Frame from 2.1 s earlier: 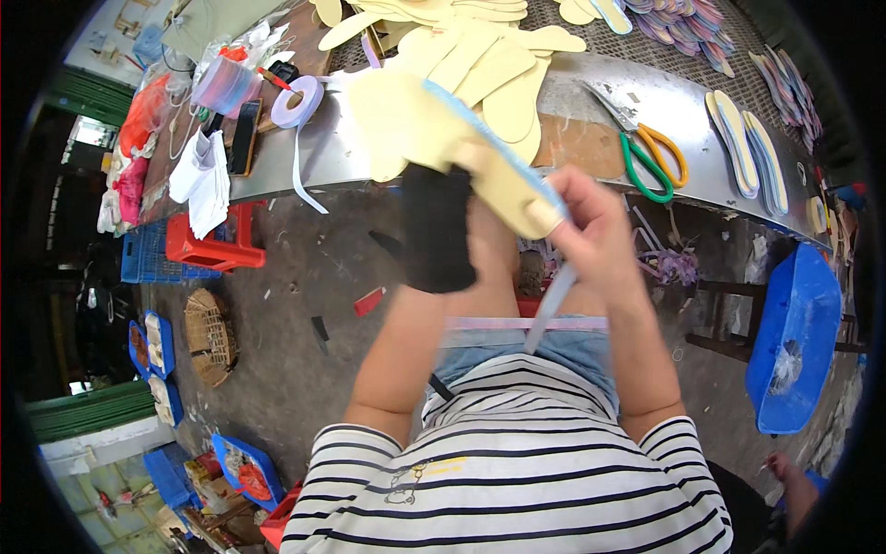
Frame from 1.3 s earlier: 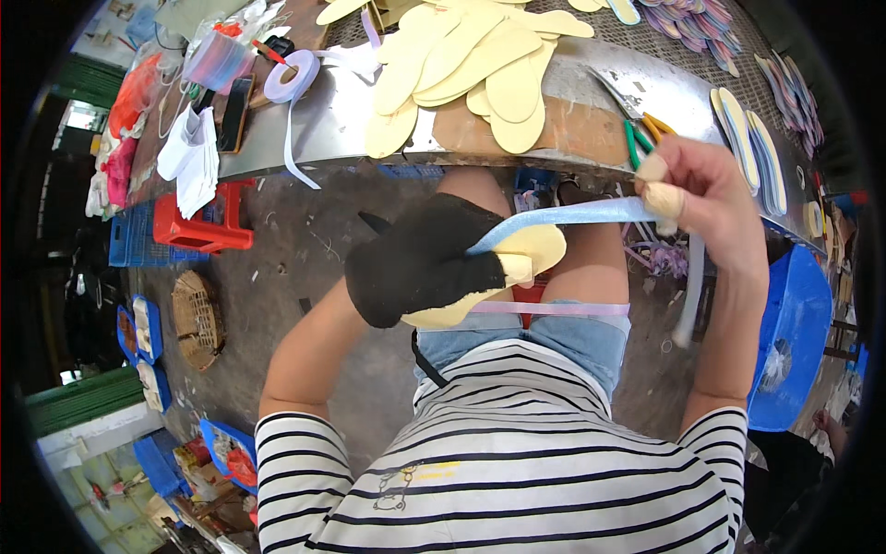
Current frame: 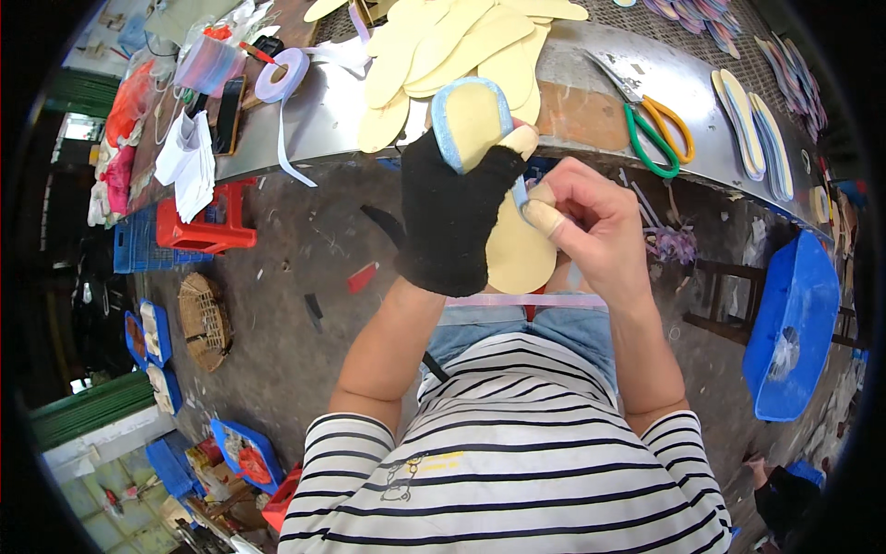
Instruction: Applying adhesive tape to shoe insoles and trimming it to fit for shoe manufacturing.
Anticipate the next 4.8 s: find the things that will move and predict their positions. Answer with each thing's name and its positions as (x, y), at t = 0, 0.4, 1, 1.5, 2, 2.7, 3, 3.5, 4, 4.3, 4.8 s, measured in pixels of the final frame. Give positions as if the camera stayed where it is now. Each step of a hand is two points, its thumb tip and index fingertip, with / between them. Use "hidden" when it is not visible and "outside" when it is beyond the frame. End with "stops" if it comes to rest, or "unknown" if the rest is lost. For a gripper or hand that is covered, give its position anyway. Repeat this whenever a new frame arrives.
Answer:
yellow insole: (498, 194) (469, 174) (472, 185) (458, 236) (451, 243) (485, 201) (493, 201) (478, 185) (504, 178) (536, 192) (563, 234)
light blue tape strip: (504, 114) (462, 115) (473, 124) (446, 173) (442, 188) (463, 136) (479, 136) (470, 128) (516, 112) (564, 141) (594, 200)
green and orange handled scissors: (641, 114) (641, 114) (641, 114) (635, 107) (551, 280) (651, 103) stops
left hand: (523, 133)/(512, 115) (483, 167)/(503, 148) (499, 173)/(502, 167) (451, 199)/(467, 197) (439, 209)/(459, 206) (484, 176)/(493, 173) (500, 172)/(513, 173) (498, 173)/(503, 167) (527, 174)/(533, 171) (552, 203)/(554, 201) (574, 235)/(569, 222)
right hand: (538, 209)/(543, 209) (525, 205)/(526, 182) (543, 229)/(537, 220) (665, 139)/(670, 120) (542, 308)/(572, 277) (609, 187)/(619, 151) (572, 201)/(570, 193) (566, 216)/(560, 223) (531, 224)/(557, 221) (594, 166)/(599, 177) (591, 157)/(598, 170)

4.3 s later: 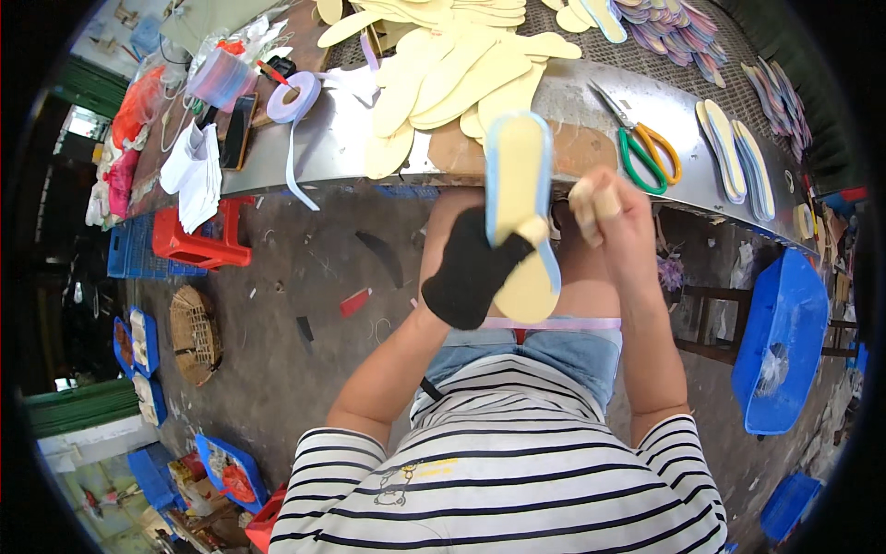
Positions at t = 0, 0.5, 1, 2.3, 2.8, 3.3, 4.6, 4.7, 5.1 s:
yellow insole: (522, 219) (545, 257) (533, 264) (514, 242) (512, 192) (509, 134) hidden hidden hidden
light blue tape strip: (547, 173) (574, 226) (563, 249) (547, 185) (530, 139) (553, 146) hidden hidden hidden
left hand: (536, 229)/(537, 227) (556, 257)/(552, 246) (549, 229)/(551, 226) (491, 183)/(503, 175) (505, 195)/(510, 192) (489, 201)/(513, 216) (395, 306)/(397, 293) (401, 319)/(404, 302) (397, 320)/(395, 297)
right hand: (573, 195)/(578, 205) (570, 187)/(576, 198) (572, 190)/(564, 199) (534, 217)/(543, 239) (539, 214)/(544, 231) (562, 183)/(562, 158) (774, 195)/(777, 188) (769, 188)/(772, 180) (748, 165)/(754, 158)

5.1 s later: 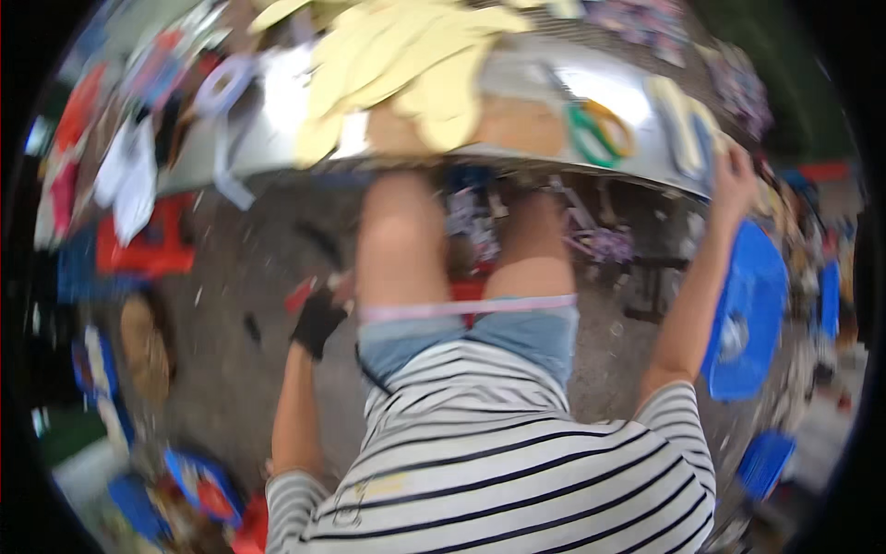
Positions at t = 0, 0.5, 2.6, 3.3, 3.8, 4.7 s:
green and orange handled scissors: (587, 118) (587, 118) (687, 109) (677, 131) (680, 103) (623, 62)
bunch of blue-edged yellow insoles: (677, 122) (691, 123) (572, 148) (588, 145) (586, 142) (583, 139)
left hand: (348, 304)/(345, 281) (380, 243)/(384, 226) (535, 179)/(546, 176) (563, 176)/(572, 179) (564, 175)/(569, 182) (559, 174)/(561, 182)
right hand: (720, 150)/(727, 143) (692, 149)/(710, 145) (680, 134)/(679, 115) (675, 117)/(665, 98) (676, 88)/(660, 73) (615, 61)/(606, 60)

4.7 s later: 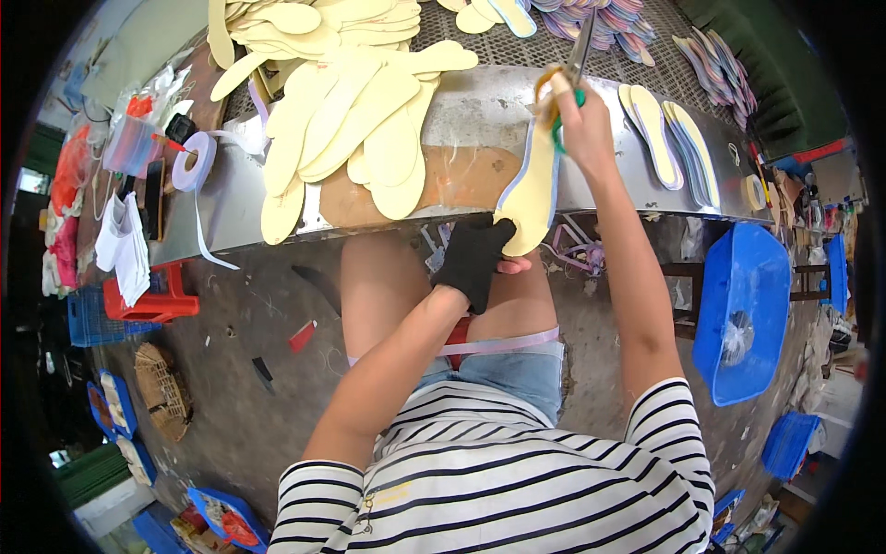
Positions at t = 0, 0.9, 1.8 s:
green and orange handled scissors: (569, 86) (582, 149) (581, 136)
bunch of blue-edged yellow insoles: (533, 183) (516, 151) (514, 153)
left hand: (510, 225)/(516, 231) (493, 186)/(504, 152) (494, 186)/(502, 156)
right hand: (558, 89)/(550, 87) (583, 137)/(564, 127) (577, 123)/(562, 116)

